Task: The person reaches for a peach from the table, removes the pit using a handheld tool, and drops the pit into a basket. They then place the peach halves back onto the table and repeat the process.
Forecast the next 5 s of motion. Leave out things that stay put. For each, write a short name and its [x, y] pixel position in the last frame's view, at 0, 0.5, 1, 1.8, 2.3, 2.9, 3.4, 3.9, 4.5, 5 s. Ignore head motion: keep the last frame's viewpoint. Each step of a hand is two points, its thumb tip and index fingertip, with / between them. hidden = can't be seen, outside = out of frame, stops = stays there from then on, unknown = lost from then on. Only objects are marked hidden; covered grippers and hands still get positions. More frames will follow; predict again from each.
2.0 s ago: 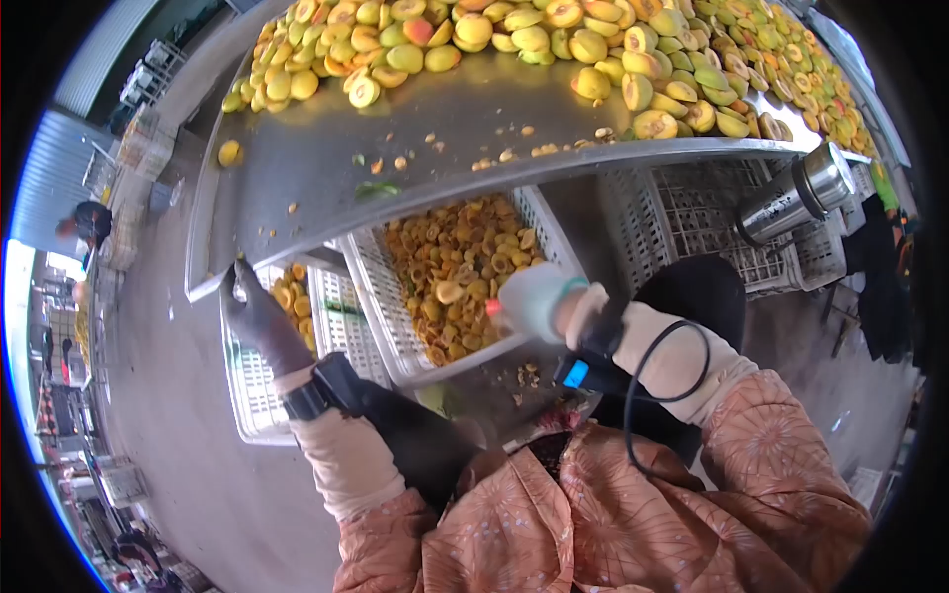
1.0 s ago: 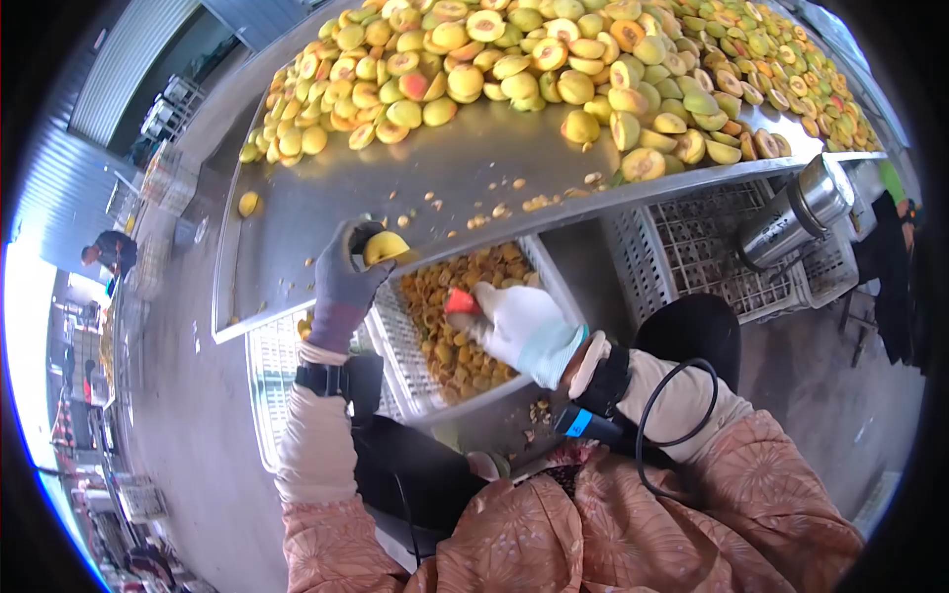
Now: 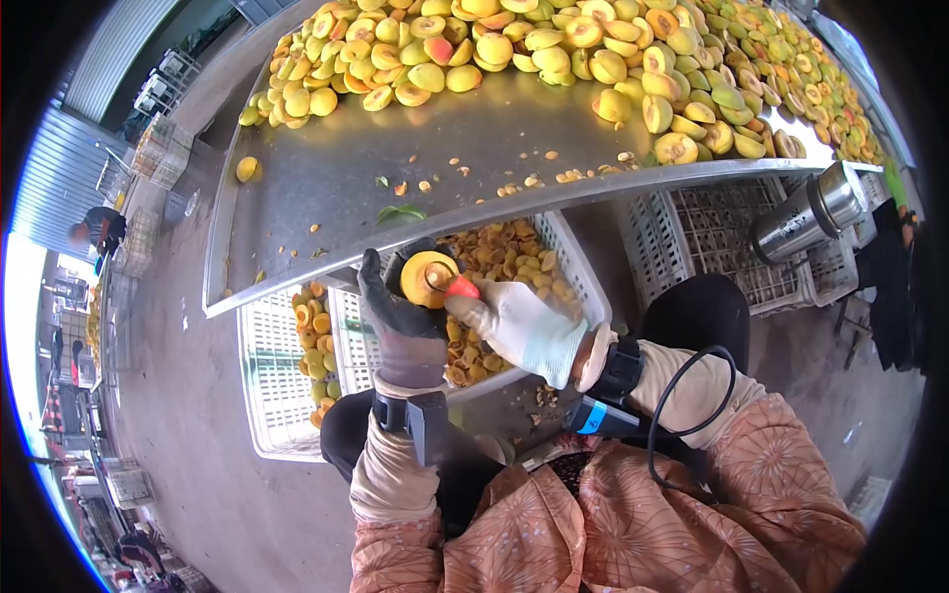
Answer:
red-handled pitting tool: [460, 288] [453, 311] [448, 340] [505, 275] [500, 263] [459, 296] [446, 311] [438, 310] [441, 294] [457, 305]
yellow peach half: [429, 277] [429, 287] [435, 305] hidden hidden hidden hidden hidden hidden hidden
yellow peach half: [412, 93] [412, 93] [412, 93] [415, 96] [411, 216] [430, 283] [417, 290] [414, 294] [415, 285] [417, 294]
left hand: [436, 293]/[410, 249] [357, 270]/[412, 257] [350, 269]/[413, 269] [412, 94]/[399, 103] [413, 219]/[414, 200] [387, 268]/[416, 239] [350, 281]/[405, 262] [357, 292]/[406, 261] [385, 284]/[399, 259] [428, 286]/[380, 258]
right hand: [448, 300]/[467, 311] [447, 318]/[453, 342] [451, 337]/[485, 385] [509, 289]/[532, 287] [496, 283]/[514, 282] [452, 310]/[464, 313] [436, 322]/[449, 324] [427, 321]/[433, 333] [429, 298]/[448, 330] [452, 328]/[486, 331]

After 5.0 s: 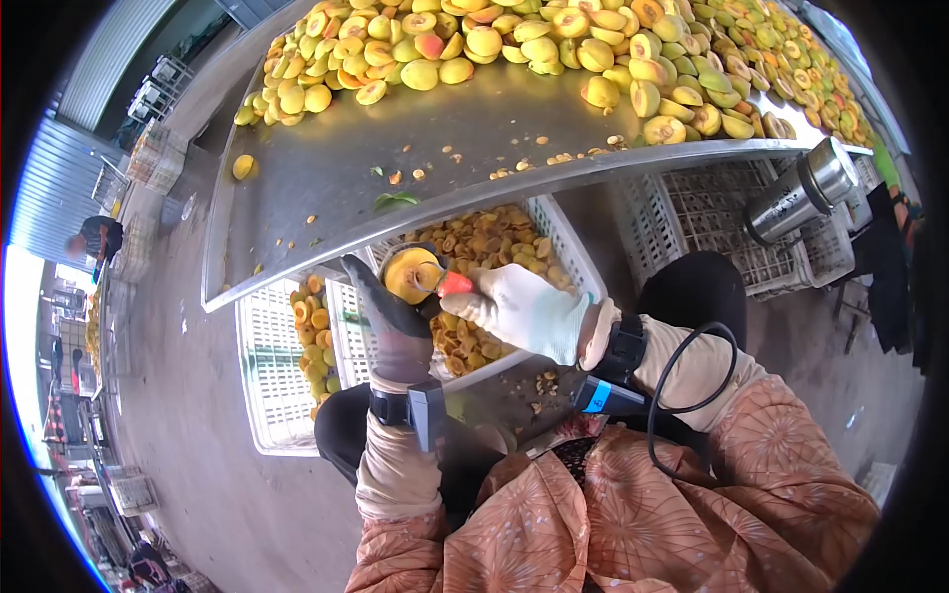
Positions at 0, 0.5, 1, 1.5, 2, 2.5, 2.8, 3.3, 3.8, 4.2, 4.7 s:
red-handled pitting tool: [452, 283] [454, 292] [454, 315] [449, 310] [435, 331] [512, 316] [494, 280] [499, 251] [458, 287] [449, 288] [452, 315]
yellow peach half: [412, 274] [426, 283] [429, 302] [430, 292] [422, 316] hidden hidden hidden hidden hidden hidden
yellow peach half: [371, 92] [371, 92] [371, 92] [371, 92] [371, 92] [371, 92] [371, 92] [393, 126] [424, 275] [423, 271] [434, 275]
left hand: [423, 265]/[376, 242] [426, 287]/[364, 251] [359, 273]/[407, 270] [358, 280]/[399, 262] [367, 245]/[406, 276] [280, 218]/[271, 220] [362, 94]/[342, 91] [397, 133]/[394, 127] [430, 275]/[405, 240] [359, 263]/[397, 245] [360, 242]/[432, 246]
right hand: [447, 304]/[481, 309] [452, 314]/[467, 303] [447, 333]/[463, 338] [440, 319]/[459, 348] [435, 330]/[463, 362] [515, 329]/[543, 325] [499, 296]/[516, 288] [495, 267]/[517, 262] [454, 301]/[461, 304] [440, 297]/[450, 312] [459, 295]/[463, 351]

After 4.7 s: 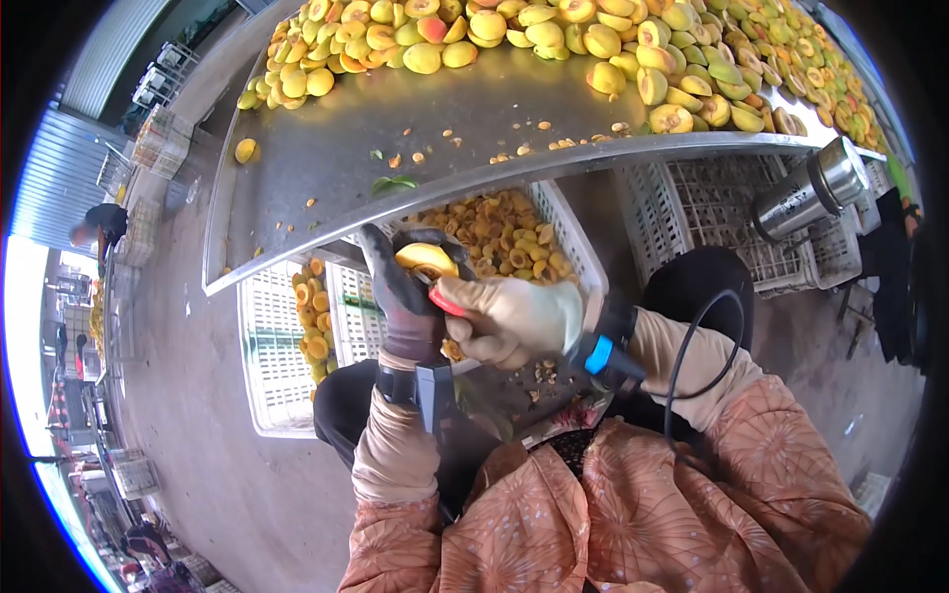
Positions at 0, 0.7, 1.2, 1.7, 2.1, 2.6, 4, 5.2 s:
red-handled pitting tool: [443, 301] [496, 265] [512, 242] [472, 264] [457, 267] [451, 279] [439, 301] [506, 241]
yellow-green peach half: [423, 58] [423, 58] [437, 92] [410, 252] [414, 257] [423, 271] [418, 276] hidden
left hand: [353, 226]/[426, 231] [383, 73]/[367, 63] [456, 89]/[426, 75] [433, 262]/[400, 221] [433, 275]/[402, 233] [427, 261]/[379, 228] [340, 258]/[406, 249] [409, 61]/[402, 37]
right hand: [451, 281]/[454, 338] [503, 276]/[527, 270] [513, 253]/[543, 255] [470, 288]/[473, 278] [459, 289]/[482, 272] [459, 300]/[479, 278] [426, 317]/[437, 327] [508, 253]/[531, 254]

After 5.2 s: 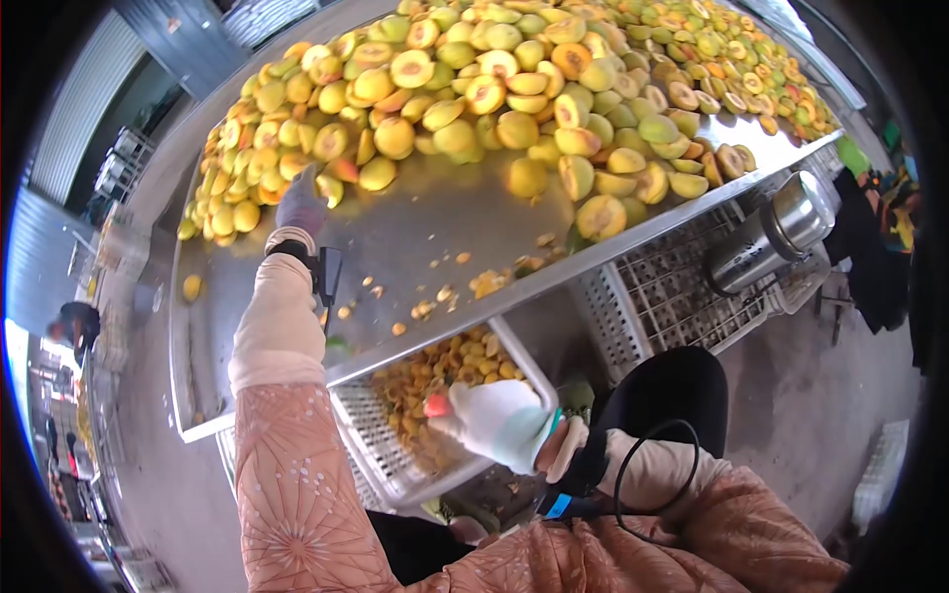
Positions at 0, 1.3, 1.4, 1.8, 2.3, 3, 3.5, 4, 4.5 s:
red-handled pitting tool: [436, 405] [386, 454] [387, 451] [392, 461] [395, 467] [430, 444] [431, 401] [399, 457] [386, 455]
red-blushed peach half: [342, 170] [359, 450] [357, 456] [364, 457] [373, 449] hidden hidden hidden hidden
yellow peach half: hidden [292, 235] [292, 235] [292, 235] [292, 235] [292, 235] [311, 214] [337, 436] [354, 459]
left hand: [321, 194]/[310, 166] [372, 450]/[325, 413] [350, 460]/[334, 422] [302, 444]/[357, 425] [315, 440]/[353, 415] [228, 378]/[210, 375] [317, 215]/[301, 206] [321, 426]/[329, 390] [341, 441]/[324, 415]
right hand: [438, 421]/[464, 410] [376, 470]/[397, 460] [377, 470]/[401, 459] [378, 478]/[402, 474] [387, 481]/[411, 487] [440, 461]/[461, 442] [431, 421]/[463, 409] [393, 480]/[407, 459] [378, 474]/[397, 455]

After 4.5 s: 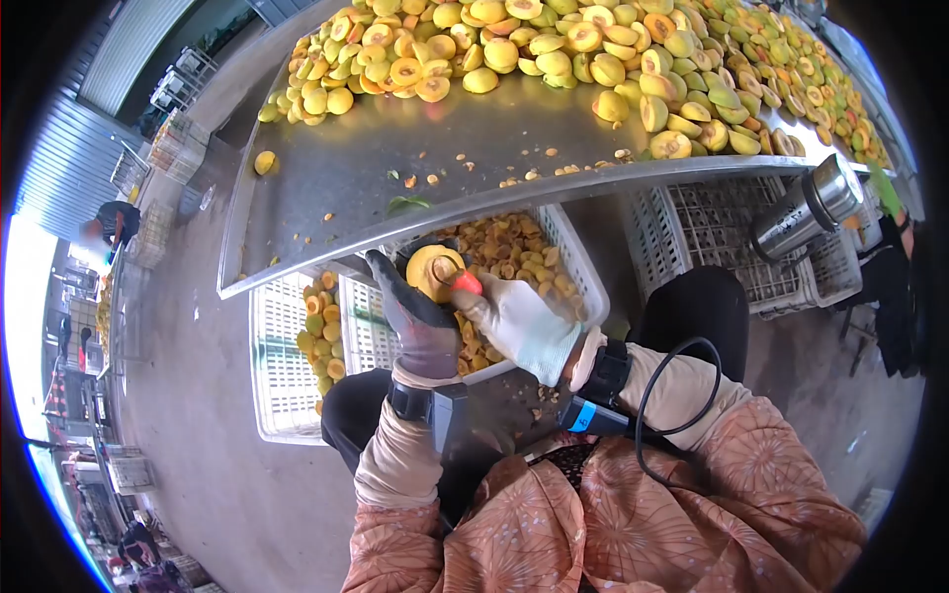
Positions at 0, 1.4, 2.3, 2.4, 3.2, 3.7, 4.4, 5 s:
red-handled pitting tool: [463, 282] [454, 319] [517, 279] [521, 266] [498, 267] [467, 288] [467, 302] [462, 314]
yellow peach half: [433, 89] [433, 89] [433, 89] [433, 89] [426, 247] [435, 282] [445, 285] [438, 280]
left hand: [422, 258]/[410, 236] [384, 270]/[437, 253] [379, 113]/[361, 107] [411, 95]/[395, 98] [420, 242]/[432, 229] [447, 275]/[436, 253] [394, 263]/[428, 248] [377, 251]/[425, 254]
right hand: [456, 290]/[467, 295] [458, 308]/[469, 353] [526, 293]/[542, 289] [525, 277]/[540, 274] [496, 281]/[499, 285] [457, 300]/[467, 303] [460, 309]/[468, 331] [468, 325]/[479, 356]

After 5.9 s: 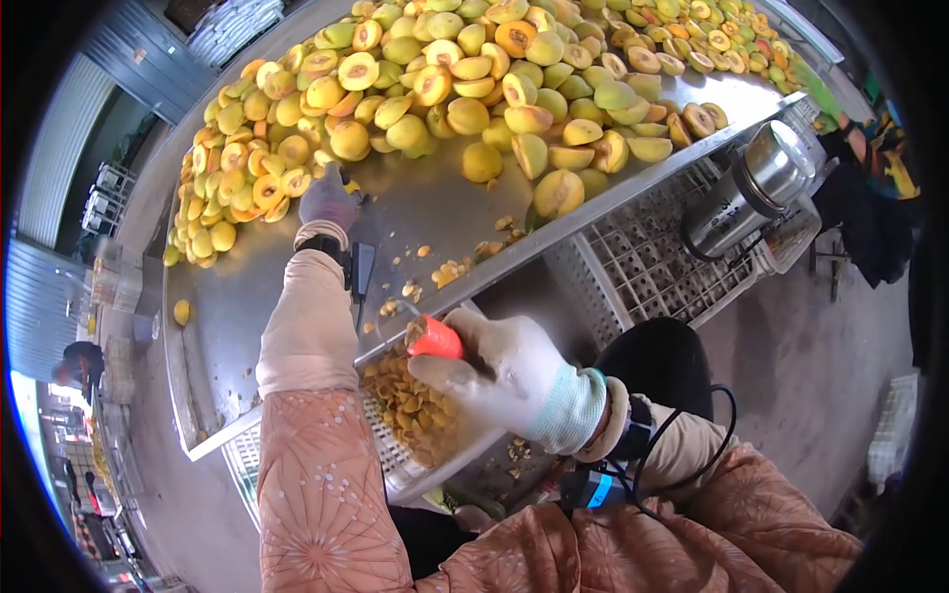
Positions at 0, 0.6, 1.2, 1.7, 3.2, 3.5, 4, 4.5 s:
red-handled pitting tool: [432, 338] [374, 459] [364, 453] [360, 449] [421, 423] [410, 400] [393, 375] [377, 457]
yellow peach half: [347, 187] [320, 439] [336, 443] [334, 449] hidden hidden hidden hidden
yellow peach half: [182, 311] [182, 311] [182, 311] [182, 311] [182, 311] [182, 311] [188, 316] [235, 391]
left hand: [359, 195]/[339, 179] [262, 446]/[304, 403] [317, 455]/[277, 437] [303, 456]/[276, 431] [208, 453]/[204, 456] [182, 341]/[171, 333] [196, 311]/[179, 308] [223, 400]/[240, 372]
right hand: [427, 373]/[435, 331] [373, 486]/[388, 459] [361, 473]/[384, 450] [358, 470]/[383, 448] [424, 443]/[445, 427] [402, 422]/[418, 411] [385, 393]/[397, 372] [371, 489]/[389, 461]

